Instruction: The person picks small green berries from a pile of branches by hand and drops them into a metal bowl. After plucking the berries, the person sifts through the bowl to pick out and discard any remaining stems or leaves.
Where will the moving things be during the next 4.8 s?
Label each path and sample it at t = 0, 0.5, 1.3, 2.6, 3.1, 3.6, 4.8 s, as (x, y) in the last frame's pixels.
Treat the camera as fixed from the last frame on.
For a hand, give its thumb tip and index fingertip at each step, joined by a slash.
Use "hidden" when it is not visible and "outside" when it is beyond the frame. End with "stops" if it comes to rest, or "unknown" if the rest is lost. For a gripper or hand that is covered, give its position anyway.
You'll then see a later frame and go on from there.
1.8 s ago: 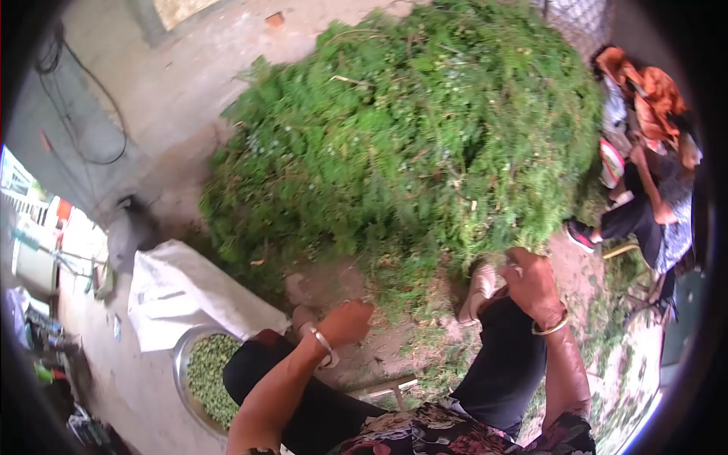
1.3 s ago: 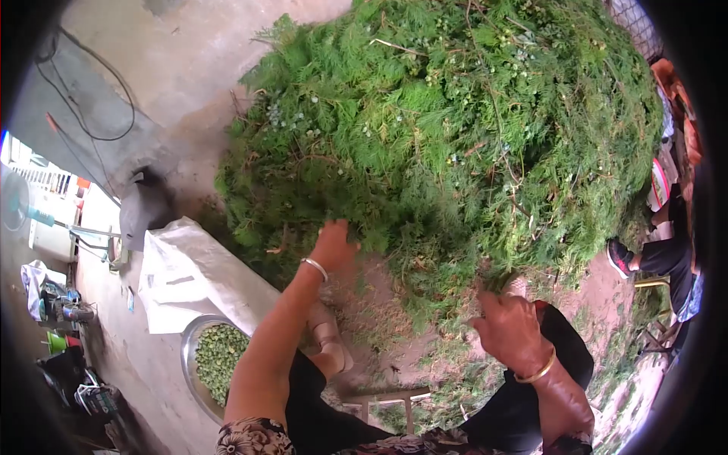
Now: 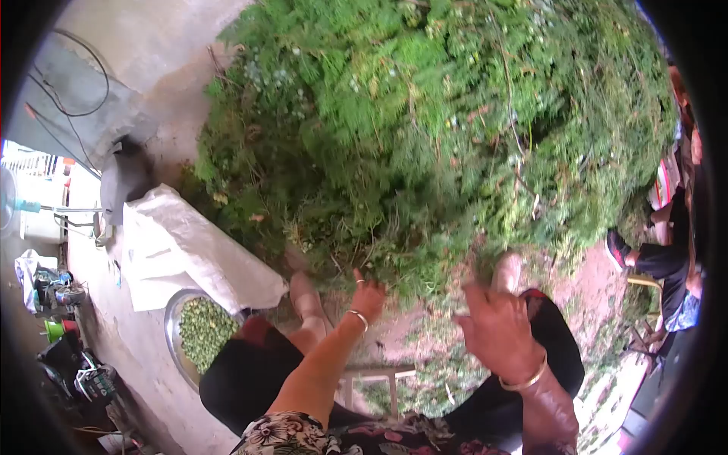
leafy green cypress sprig: hidden hidden hidden (320, 255) (326, 218) (491, 238) (521, 262)
left hand: (374, 298)/(377, 290) (341, 291)/(337, 290) (349, 275)/(353, 279) (323, 262)/(314, 273) (325, 233)/(325, 242) (448, 294)/(446, 275) (479, 309)/(463, 299)
right hand: (460, 324)/(468, 299) (472, 316)/(481, 299) (495, 310)/(498, 298) (475, 287)/(479, 279) (471, 294)/(478, 295) (492, 301)/(471, 283) (516, 294)/(515, 283)

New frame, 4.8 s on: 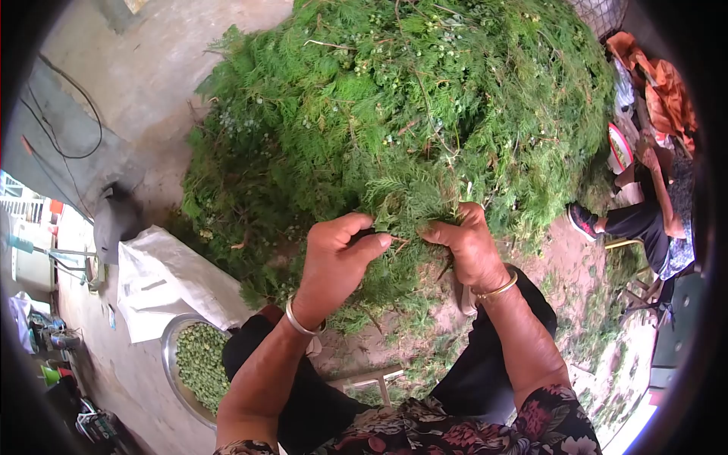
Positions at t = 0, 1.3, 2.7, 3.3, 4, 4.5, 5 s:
leafy green cypress sprig: (415, 205) (422, 189) (414, 196) (425, 200) (423, 198) (420, 195) (404, 207)
handful of small green berries: hidden (372, 218) hidden (304, 207) hidden hidden hidden
left hand: (388, 240)/(375, 235) (376, 224)/(381, 207) (370, 226)/(366, 212) (283, 190)/(306, 200) (404, 241)/(402, 248) (353, 229)/(358, 210) (375, 253)/(371, 243)
right hand: (425, 233)/(421, 225) (409, 230)/(410, 215) (413, 222)/(413, 231) (433, 216)/(451, 232) (414, 227)/(413, 221) (428, 211)/(429, 223) (409, 227)/(410, 237)

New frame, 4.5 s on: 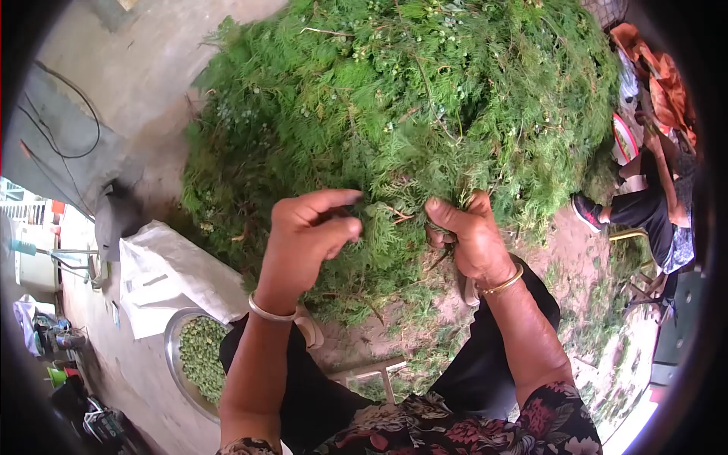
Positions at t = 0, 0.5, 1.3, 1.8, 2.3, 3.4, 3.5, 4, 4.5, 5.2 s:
leafy green cypress sprig: (421, 184) (405, 197) (424, 183) (429, 168) (408, 191) (426, 181) (427, 178) (429, 184) (411, 197) (395, 204)
handful of small green berries: hidden hidden (384, 272) (347, 265) hidden (298, 226) (303, 225) (329, 239) (337, 233) (348, 227)
left hand: (351, 221)/(355, 200) (375, 245)/(370, 235) (389, 257)/(395, 269) (355, 244)/(374, 239) (371, 228)/(371, 237) (298, 197)/(307, 193) (298, 199)/(312, 194) (334, 213)/(348, 207) (375, 233)/(373, 229) (374, 236)/(367, 226)
right hand: (429, 200)/(430, 214) (409, 218)/(411, 228) (423, 198)/(432, 218) (447, 175)/(450, 192) (415, 206)/(425, 219) (423, 193)/(431, 199) (414, 209)/(431, 221) (419, 208)/(425, 216) (409, 225)/(413, 224) (399, 222)/(417, 216)

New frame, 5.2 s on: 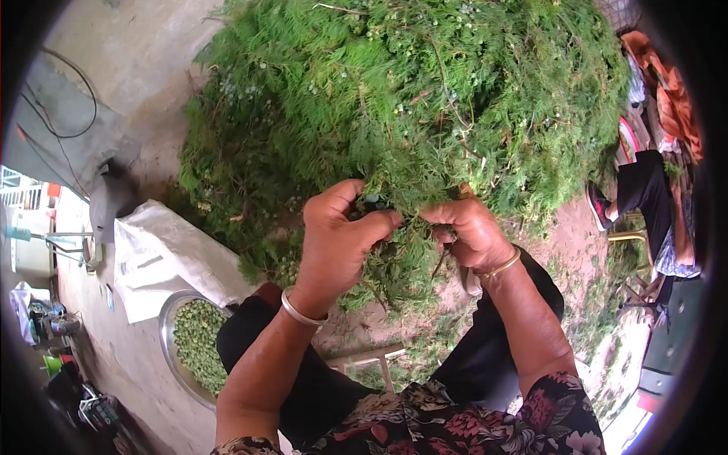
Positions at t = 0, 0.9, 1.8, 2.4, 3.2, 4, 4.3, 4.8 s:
leafy green cypress sprig: (416, 184) (413, 195) (421, 199) (446, 198) (419, 199) (445, 155) (412, 172) (437, 166)
handful of small green berries: (367, 206) (356, 211) (390, 223) (352, 247) hidden (348, 231) (373, 229) (365, 217)
left hand: (395, 217)/(387, 206) (375, 221)/(375, 213) (418, 230)/(411, 224) (368, 231)/(377, 230) (415, 231)/(417, 235) (349, 213)/(364, 208) (379, 210)/(388, 209) (368, 194)/(376, 194)
right hand: (420, 204)/(436, 199) (427, 201)/(442, 201) (435, 212)/(432, 202) (452, 192)/(446, 177) (423, 211)/(422, 198) (436, 193)/(438, 189) (397, 221)/(402, 217) (422, 199)/(428, 194)

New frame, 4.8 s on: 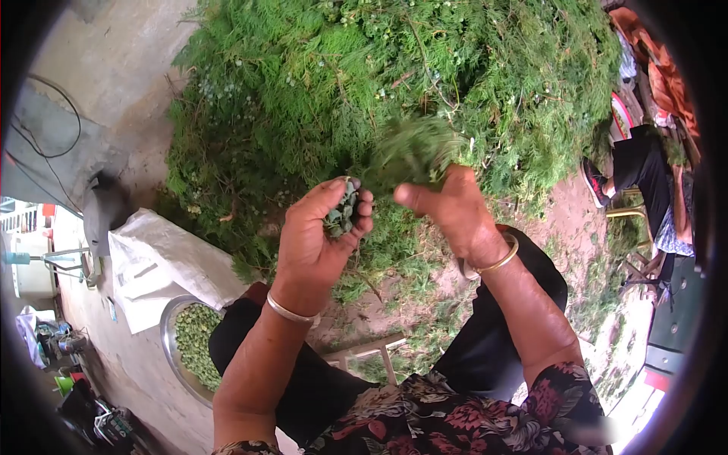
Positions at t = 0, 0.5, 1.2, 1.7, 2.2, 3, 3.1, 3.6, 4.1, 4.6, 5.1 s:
leafy green cypress sprig: (416, 150) (398, 169) (428, 144) (456, 146) (396, 175) (385, 162) (386, 167) (394, 185) (392, 190) (387, 196) (407, 190)
handful of small green berries: (342, 210) (355, 212) (334, 197) (367, 190) hidden hidden hidden hidden hidden hidden hidden
left hand: (343, 186)/(352, 185) (348, 186)/(355, 184) (317, 170)/(336, 174) (328, 151)/(374, 158) (173, 362)/(157, 349) (359, 232)/(351, 217) (362, 203)/(350, 194) (361, 209)/(351, 233) (345, 214)/(345, 192) (392, 234)/(381, 220) (337, 215)/(345, 206)
right hand: (402, 187)/(409, 181) (390, 223)/(389, 202) (425, 185)/(427, 181) (448, 196)/(449, 190) (405, 195)/(413, 203) (407, 165)/(420, 178) (410, 165)/(426, 180) (405, 198)/(428, 209) (423, 179)/(444, 192) (404, 191)/(418, 204) (443, 176)/(451, 182)

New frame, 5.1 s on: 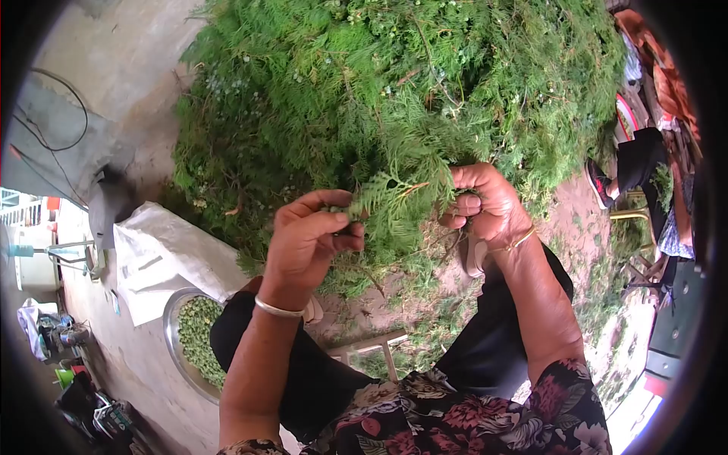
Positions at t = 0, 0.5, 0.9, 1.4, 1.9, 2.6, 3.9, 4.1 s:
leafy green cypress sprig: (409, 182) (398, 188) (405, 175) (439, 179) (406, 156) (418, 171) (381, 310) (382, 310)
handful of small green berries: hidden hidden (339, 217) (267, 207) (290, 212) (270, 221) (222, 261) hidden
left hand: (341, 205)/(350, 197) (367, 209)/(383, 214) (358, 219)/(363, 207) (249, 183)/(272, 181) (281, 185)/(296, 194) (260, 196)/(273, 202) (210, 234)/(218, 234) (219, 284)/(224, 282)
right hand: (445, 169)/(453, 174) (418, 191)/(414, 192) (400, 207)/(407, 185) (421, 196)/(409, 161) (436, 171)/(412, 155) (404, 222)/(396, 194) (352, 343)/(364, 296) (351, 343)/(364, 288)

